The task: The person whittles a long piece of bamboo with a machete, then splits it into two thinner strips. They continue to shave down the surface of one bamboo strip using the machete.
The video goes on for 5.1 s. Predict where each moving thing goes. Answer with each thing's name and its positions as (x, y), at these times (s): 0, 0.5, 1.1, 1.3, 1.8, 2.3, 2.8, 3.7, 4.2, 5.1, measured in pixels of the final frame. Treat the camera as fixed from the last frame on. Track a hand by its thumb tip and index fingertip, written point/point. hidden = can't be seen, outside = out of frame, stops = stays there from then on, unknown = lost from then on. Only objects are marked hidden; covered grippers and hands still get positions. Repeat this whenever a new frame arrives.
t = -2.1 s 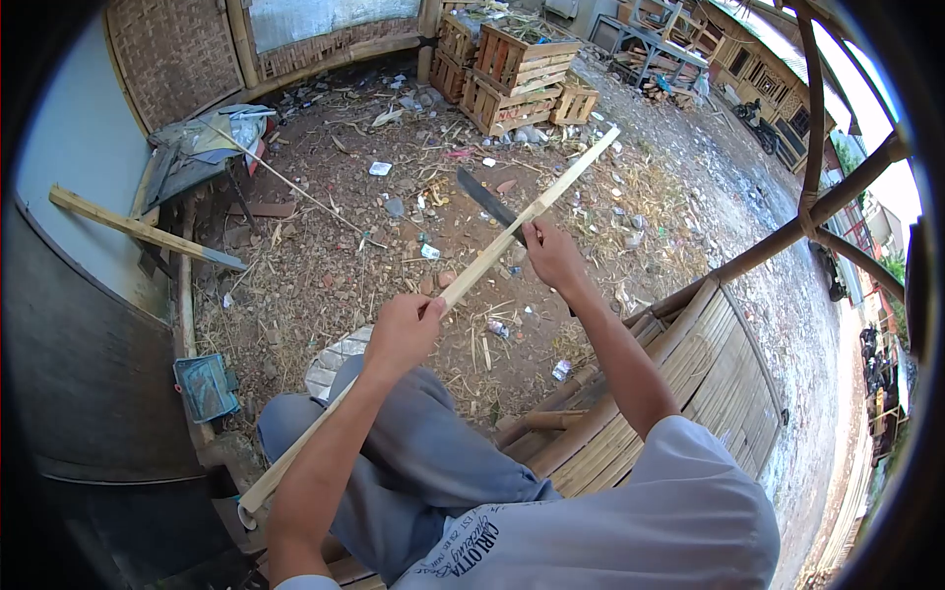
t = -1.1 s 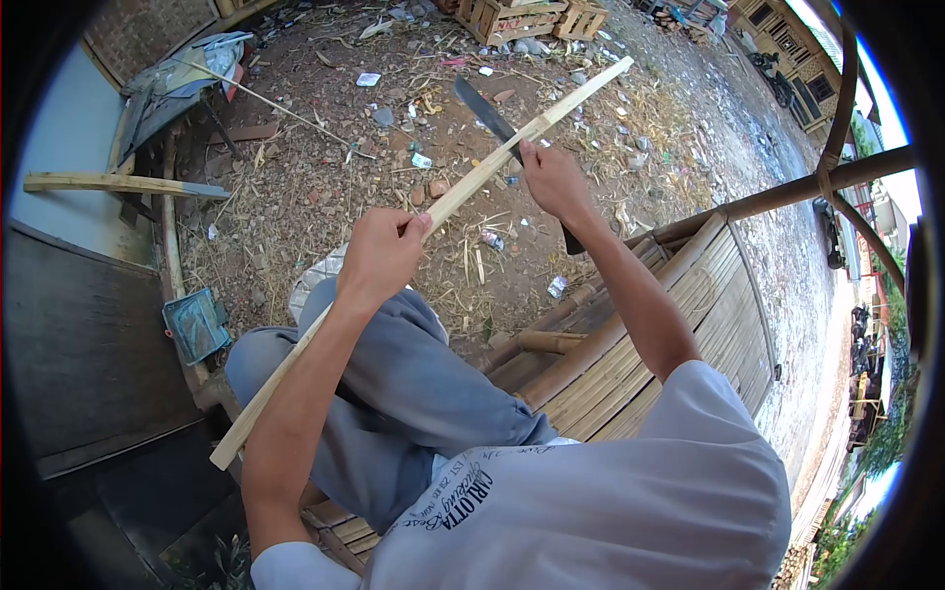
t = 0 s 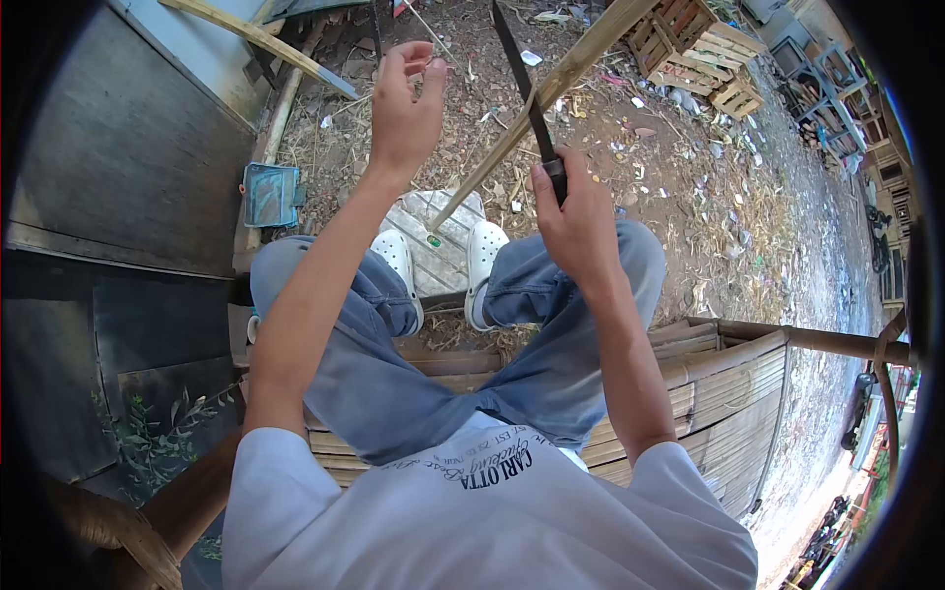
long pale bamboo strip: (569, 71) (433, 16) (391, 23) outside outside (466, 3) (619, 104) (326, 34) (295, 65) (262, 125)
machete with black handle: (537, 121) (446, 122) (437, 126) (446, 121) (433, 115) (433, 141) (423, 227) (496, 154) (391, 155) (405, 214)
left hand: (442, 57)/(427, 47) outside outside outside outside (447, 23)/outside (625, 115)/(623, 113) outside (237, 28)/(301, 41) (221, 71)/(257, 113)
right hand: (538, 167)/(553, 164) (464, 166)/(483, 160) (443, 167)/(475, 174) (457, 167)/(485, 175) (453, 169)/(482, 176) (454, 185)/(484, 193) (447, 267)/(471, 265) (530, 244)/(539, 233) (391, 214)/(410, 232) (415, 260)/(431, 275)

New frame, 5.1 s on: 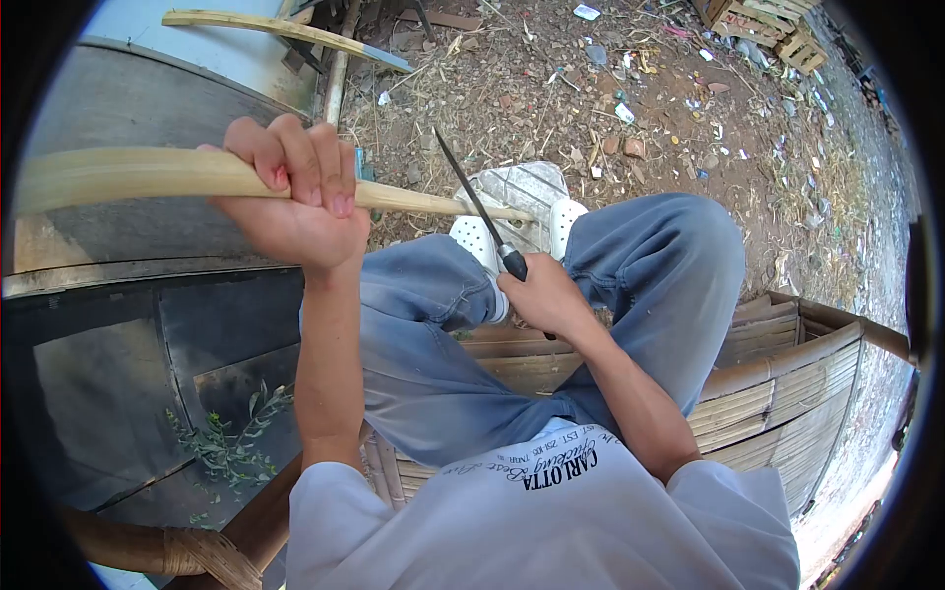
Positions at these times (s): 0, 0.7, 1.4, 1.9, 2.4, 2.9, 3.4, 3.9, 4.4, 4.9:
long pale bamboo strip: (281, 180) (288, 208) (349, 222) (349, 209) (339, 208) (346, 205) (336, 207) (343, 219) (345, 218) (338, 220)
machete with black handle: (484, 218) (442, 237) (448, 221) (496, 230) (523, 238) (505, 231) (491, 224) (511, 239) (484, 231) (499, 238)
left hand: (203, 128)/(270, 165) (201, 168)/(261, 211) (147, 278)/(261, 220) (148, 243)/(252, 186) (138, 243)/(243, 217) (170, 192)/(238, 217) (130, 224)/(199, 227) (146, 255)/(213, 248) (159, 166)/(215, 224) (162, 170)/(220, 226)
right hand: (500, 270)/(519, 286) (466, 277)/(482, 293) (467, 271)/(476, 283) (494, 262)/(499, 268) (522, 268)/(524, 278) (505, 258)/(511, 267) (492, 254)/(496, 259) (508, 269)/(513, 277) (481, 261)/(486, 267) (498, 273)/(503, 279)

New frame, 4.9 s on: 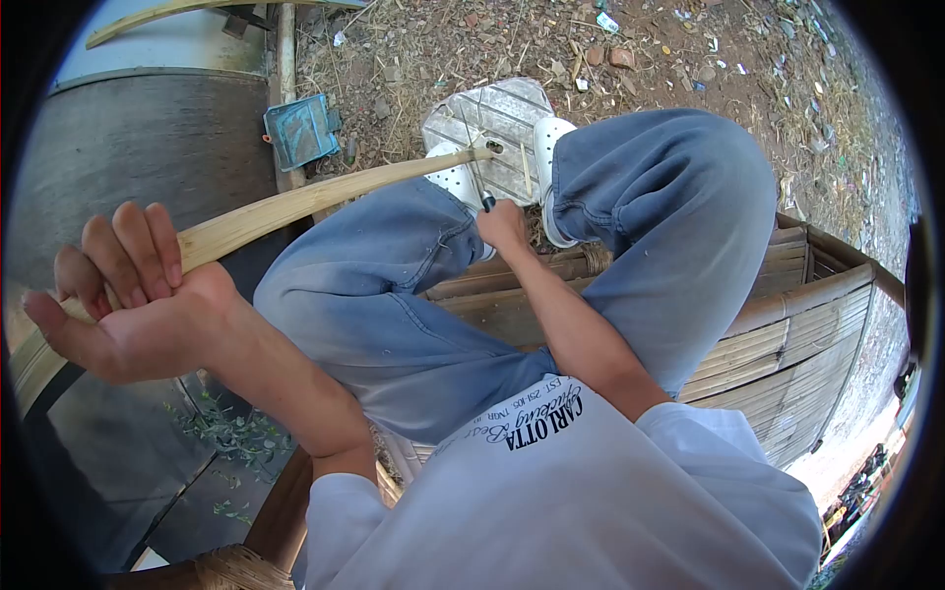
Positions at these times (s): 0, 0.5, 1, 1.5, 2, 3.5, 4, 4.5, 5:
long pale bamboo strip: (229, 232) (253, 183) (257, 191) (254, 177) (263, 153) (267, 160) (193, 183) (294, 65) (418, 161)
machete with black handle: (477, 170) (432, 154) (483, 170) (467, 175) (480, 176) (482, 163) (507, 22) outside (844, 111)
left hand: (28, 288)/(101, 304) (220, 124)/(260, 180) (210, 139)/(255, 189) (229, 119)/(270, 172) (237, 91)/(302, 145) (200, 181)/(275, 149) (117, 269)/(157, 192) (133, 242)/(157, 134) (189, 306)/(193, 281)
right hand: (481, 210)/(488, 215) (441, 195)/(452, 204) (474, 207)/(481, 220) (458, 215)/(467, 220) (475, 220)/(481, 228) (481, 199)/(485, 214) (454, 45)/(460, 85) outside (816, 71)/(800, 47)

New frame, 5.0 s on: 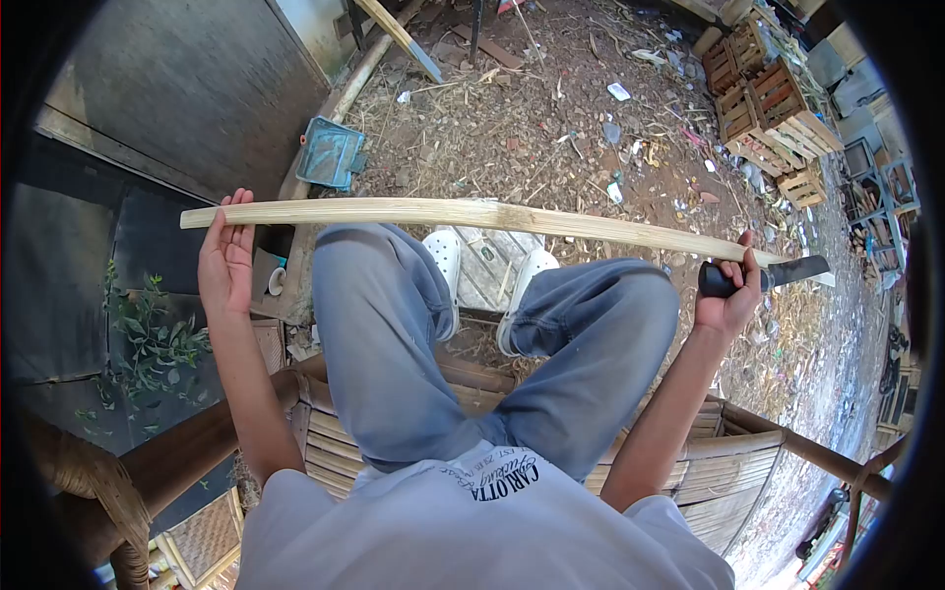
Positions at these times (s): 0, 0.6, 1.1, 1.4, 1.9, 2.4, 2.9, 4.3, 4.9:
long pale bamboo strip: (495, 215) (499, 298) (497, 292) (497, 280) (506, 276) (511, 284) (493, 285) (517, 278) (504, 280)
machete with black handle: (765, 276) (756, 340) (723, 328) (639, 328) (547, 323) (519, 330) (607, 320) (640, 320) (596, 309)
left hand: (218, 207)/(230, 193) (221, 234)/(168, 232) (261, 248)/(252, 274) (261, 255)/(257, 281) (261, 260)/(260, 282) (271, 259)/(269, 281) (309, 277)/(269, 287) (291, 295)/(267, 275) (294, 288)/(285, 273)
right hand: (750, 248)/(746, 233) (742, 319)/(742, 294) (703, 353)/(687, 349) (630, 345)/(612, 352) (522, 367)/(521, 383) (495, 384)/(495, 397) (577, 343)/(572, 356) (624, 340)/(613, 357) (583, 342)/(574, 360)

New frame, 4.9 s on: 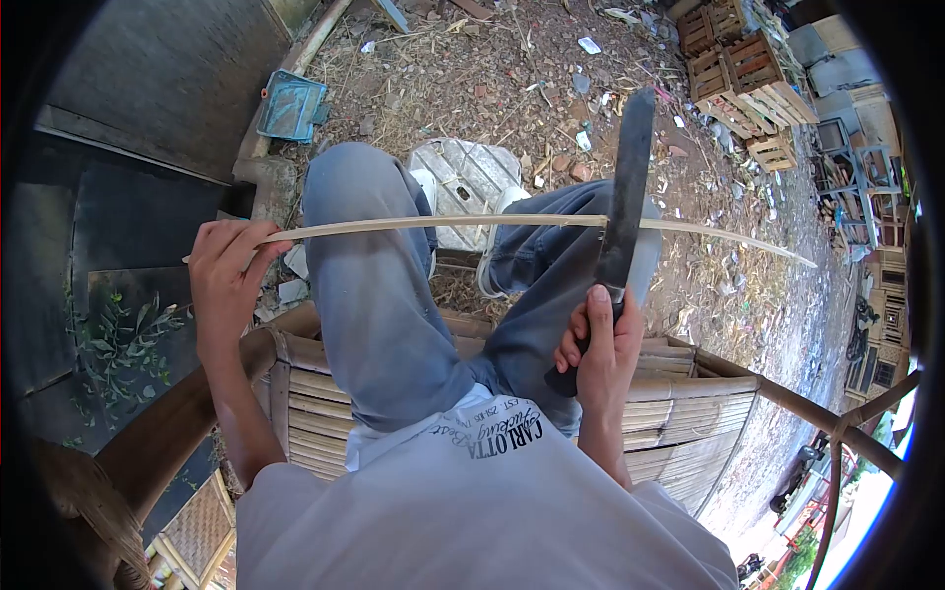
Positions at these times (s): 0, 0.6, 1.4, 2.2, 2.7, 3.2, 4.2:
long pale bamboo strip: (517, 218) (534, 220) (508, 230) (512, 211) (546, 193) (559, 241) (588, 244)
machete with black handle: (617, 248) (614, 245) (637, 261) (607, 246) (589, 245) (617, 269) (567, 271)
left hand: (280, 240)/(268, 224) (308, 236)/(296, 222) (287, 268)/(270, 246) (283, 265)/(282, 246) (291, 266)/(285, 247) (297, 258)/(290, 239) (310, 241)/(304, 223)
right hand: (607, 281)/(595, 300) (569, 283)/(560, 297) (614, 291)/(605, 311) (556, 288)/(549, 303) (577, 268)/(567, 289) (625, 307)/(602, 304) (542, 311)/(534, 330)

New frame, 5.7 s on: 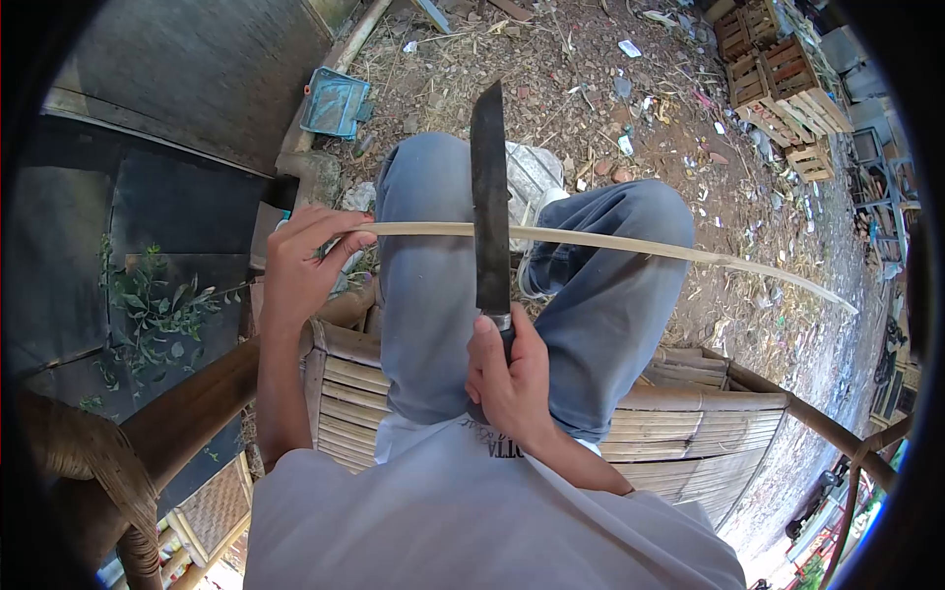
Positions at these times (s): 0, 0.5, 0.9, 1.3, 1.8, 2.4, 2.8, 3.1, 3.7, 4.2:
long pale bamboo strip: (583, 239) (631, 235) (632, 242) (624, 238) (621, 236) (603, 237) (557, 241) (535, 253) (615, 241) (651, 226)
machete with black handle: (492, 258) (690, 280) (602, 268) (693, 278) (592, 268) (584, 261) (581, 265) (557, 266) (550, 270) (637, 259)
left hand: (366, 231)/(360, 213) (354, 243)/(343, 204) (345, 238)/(331, 207) (338, 246)/(324, 230) (346, 243)/(330, 233) (364, 249)/(352, 237) (363, 263)/(352, 250) (374, 280)/(360, 264) (326, 258)/(312, 247) (412, 236)/(412, 192)
right hand: (499, 308)/(495, 320) (681, 294)/(667, 308) (603, 309)/(594, 330) (680, 294)/(664, 308) (596, 316)/(589, 333) (586, 307)/(579, 324) (583, 307)/(572, 327) (517, 330)/(513, 342) (564, 321)/(562, 334) (616, 307)/(623, 317)

